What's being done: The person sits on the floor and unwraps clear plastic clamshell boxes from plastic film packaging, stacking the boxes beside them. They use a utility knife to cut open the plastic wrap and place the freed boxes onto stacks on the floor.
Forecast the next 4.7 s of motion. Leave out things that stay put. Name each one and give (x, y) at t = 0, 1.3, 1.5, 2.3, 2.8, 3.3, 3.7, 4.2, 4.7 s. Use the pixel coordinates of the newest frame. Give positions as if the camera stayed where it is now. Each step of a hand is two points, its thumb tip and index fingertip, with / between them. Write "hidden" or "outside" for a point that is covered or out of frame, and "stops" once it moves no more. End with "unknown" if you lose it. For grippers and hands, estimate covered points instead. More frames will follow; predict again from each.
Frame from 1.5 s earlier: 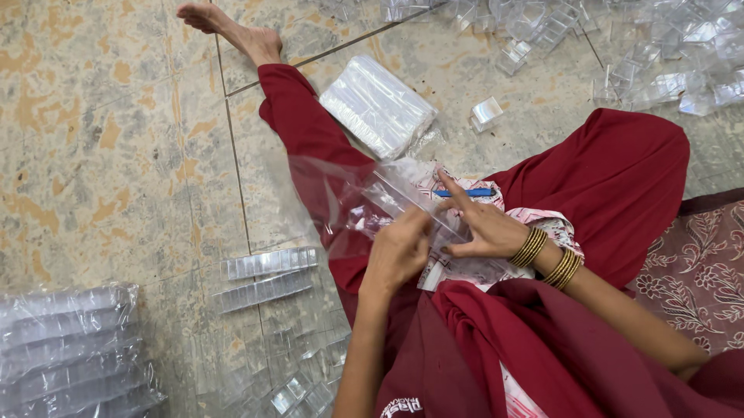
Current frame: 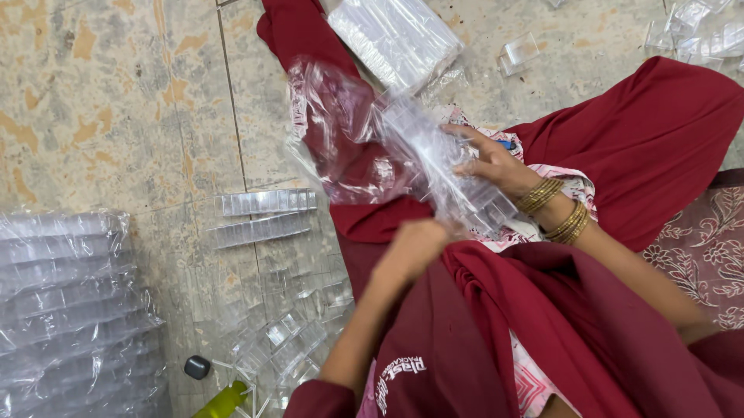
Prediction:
clear plastic bag: (378, 145) (373, 164) (371, 170) (390, 137) (367, 173) (329, 205) (341, 198) (367, 205) (353, 192)
row of clear plastic boxes: (448, 168) (374, 155) (367, 160) (386, 131) (358, 156) (314, 193) (330, 185) (367, 188) (339, 169)
row of clear plastic boxes: (267, 202) (267, 202) (267, 202) (265, 188) (385, 121) (456, 190) (443, 212) (380, 218) (357, 201)
left hand: (441, 225)/(439, 223) (422, 182)/(424, 177) (435, 179)/(439, 175) (418, 167)/(422, 165) (366, 162)/(371, 160) (384, 158)/(383, 149) (426, 164)/(421, 159) (438, 192)/(436, 176) (448, 170)/(458, 162)
right hand: (453, 176)/(439, 133) (446, 186)/(441, 152) (432, 149)/(427, 132) (299, 198)/(299, 169) (481, 159)/(453, 105) (539, 212)/(518, 176) (499, 219)/(473, 183) (459, 218)/(449, 195) (346, 189)/(344, 175)

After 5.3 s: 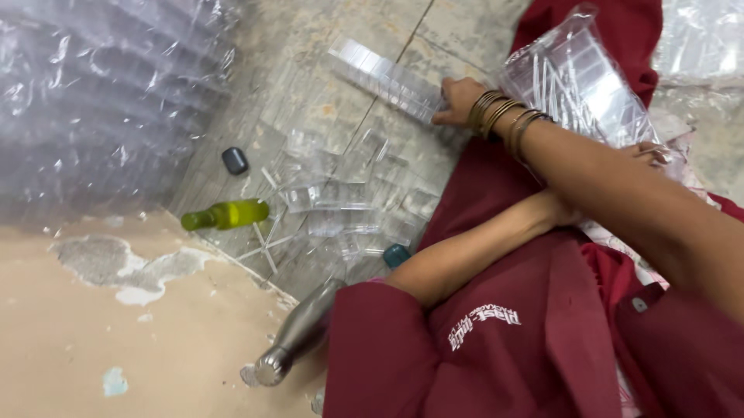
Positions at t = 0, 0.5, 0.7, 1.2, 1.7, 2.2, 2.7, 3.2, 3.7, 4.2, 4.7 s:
clear plastic bag: (579, 91) (520, 145) (548, 127) (570, 152) (561, 167) (532, 185) (540, 179) (482, 164) (483, 175) (490, 171) (560, 146)
row of clear plastic boxes: (599, 84) (560, 91) (539, 94) (589, 122) (564, 135) (523, 143) (535, 144) (478, 122) (482, 136) (476, 135) (584, 125)
row of clear plastic boxes: (556, 99) (531, 116) (518, 125) (557, 149) (542, 162) (509, 175) (521, 176) (464, 151) (471, 166) (464, 165) (542, 160)
row of clear plastic boxes: (387, 81) (537, 28) (718, 199) (623, 265) (608, 250) (556, 232) (582, 237) (531, 217) (461, 201) (449, 195) (503, 189)
left hand: (646, 176)/(673, 146) (615, 166)/(626, 158) (643, 136)/(656, 134) (632, 197)/(658, 178) (633, 233)/(679, 208) (619, 236)/(677, 209) (623, 214)/(667, 188) (478, 229)/(452, 236) (520, 270)/(509, 268) (520, 264)/(521, 259) (491, 173)/(496, 147)
right hand: (426, 124)/(444, 96) (699, 205)/(694, 120) outside (701, 313)/(693, 267) (704, 275)/(666, 246) (655, 235)/(624, 225) (683, 244)/(642, 227) (609, 233)/(582, 213) (524, 233)/(530, 204) (583, 166)/(595, 154) (659, 88)/(640, 107)

